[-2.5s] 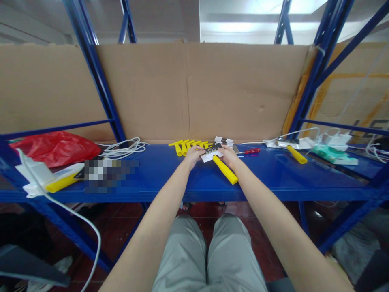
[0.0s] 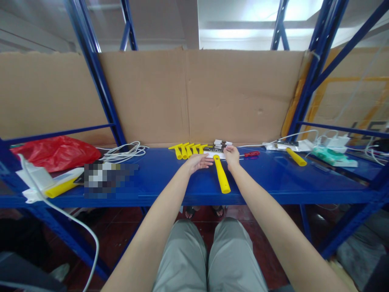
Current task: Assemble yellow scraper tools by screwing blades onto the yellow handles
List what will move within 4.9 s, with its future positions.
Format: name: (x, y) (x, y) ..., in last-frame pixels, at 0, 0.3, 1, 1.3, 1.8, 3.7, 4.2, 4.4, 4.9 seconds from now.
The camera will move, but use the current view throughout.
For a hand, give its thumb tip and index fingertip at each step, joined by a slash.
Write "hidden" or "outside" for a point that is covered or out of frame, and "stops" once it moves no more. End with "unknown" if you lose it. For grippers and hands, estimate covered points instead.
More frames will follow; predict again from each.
yellow scraper with card sleeve: (220, 170) (217, 168) (215, 166) (218, 167) (227, 161) (285, 151) stops
left hand: (209, 154)/(211, 155) (207, 152)/(207, 153) (201, 151)/(203, 151) (202, 152)/(204, 151) (208, 148)/(210, 152) (223, 165)/(224, 165) (224, 164)/(224, 164) (222, 164)/(223, 164) (216, 158)/(217, 159)
right hand: (223, 149)/(226, 146) (221, 147)/(223, 147) (209, 161)/(209, 155) (208, 163)/(205, 160) (220, 158)/(212, 154) (281, 151)/(278, 148) unknown

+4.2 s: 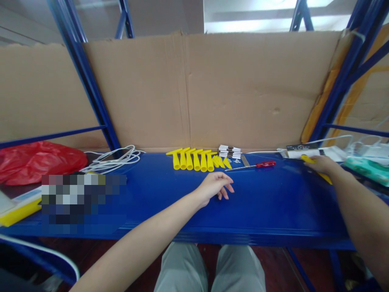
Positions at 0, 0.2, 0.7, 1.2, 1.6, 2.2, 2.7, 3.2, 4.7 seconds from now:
yellow scraper with card sleeve: (312, 163) (312, 163) (313, 164) (319, 168) stops
yellow scraper handle: (176, 160) (176, 160) (176, 160) (176, 160) (174, 160) (166, 167) (164, 168) (164, 169) (204, 185)
left hand: (232, 181)/(231, 182) (229, 181)/(231, 182) (221, 172)/(223, 173) (205, 169)/(202, 159) (185, 159)/(184, 152) (172, 168)/(168, 165) (166, 172)/(160, 163) (164, 173)/(161, 163) (200, 192)/(209, 177)

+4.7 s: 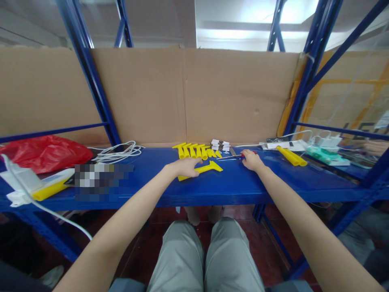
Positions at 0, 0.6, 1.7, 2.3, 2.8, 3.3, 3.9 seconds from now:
left hand: (197, 173)/(204, 163) (207, 168)/(211, 165) (203, 168)/(204, 165) stops
right hand: (245, 158)/(239, 153) (245, 158)/(240, 153) (242, 156)/(240, 155) (242, 153)/(239, 154) (231, 150)/(236, 152) (230, 149)/(237, 152) (232, 151)/(238, 153)

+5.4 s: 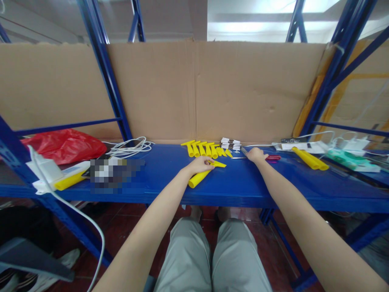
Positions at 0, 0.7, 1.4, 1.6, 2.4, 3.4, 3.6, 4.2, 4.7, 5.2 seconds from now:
metal scraper blade: (245, 152) (244, 151) (244, 151) (241, 152) (224, 155) (221, 157) stops
left hand: (214, 167)/(214, 162) (214, 167)/(214, 163) (215, 168)/(215, 163) (215, 168)/(216, 164) (215, 167)/(215, 161) (215, 166)/(216, 161) (214, 165)/(215, 159) (211, 164)/(216, 155) stops

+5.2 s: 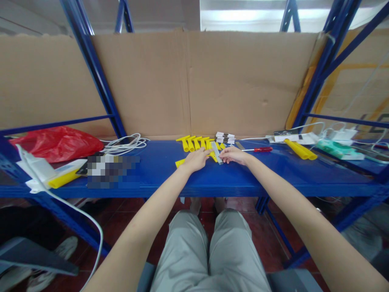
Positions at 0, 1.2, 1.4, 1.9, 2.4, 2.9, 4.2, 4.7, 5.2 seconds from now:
right hand: (218, 157)/(220, 157) (217, 157)/(220, 158) (218, 158)/(221, 157) (217, 158)/(222, 158) (217, 160)/(221, 160) (218, 151)/(221, 151) (216, 145)/(222, 151) (226, 142)/(229, 147) (222, 151)/(219, 151)

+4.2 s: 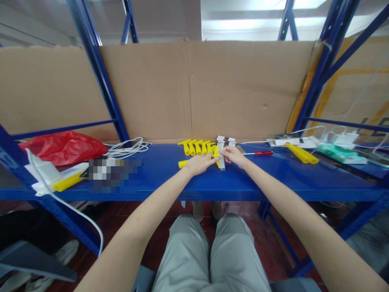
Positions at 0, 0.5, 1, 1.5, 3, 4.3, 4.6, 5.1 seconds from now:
small yellow clamp plate: hidden (224, 151) (224, 151) (224, 151) (224, 152) (226, 149) (229, 149) (233, 148)
right hand: (217, 149)/(223, 155) (227, 146)/(230, 151) (223, 155)/(221, 155) (223, 155)/(222, 156) (224, 156)/(224, 157) (229, 149)/(227, 149) (232, 147)/(233, 148) (238, 145)/(242, 143)

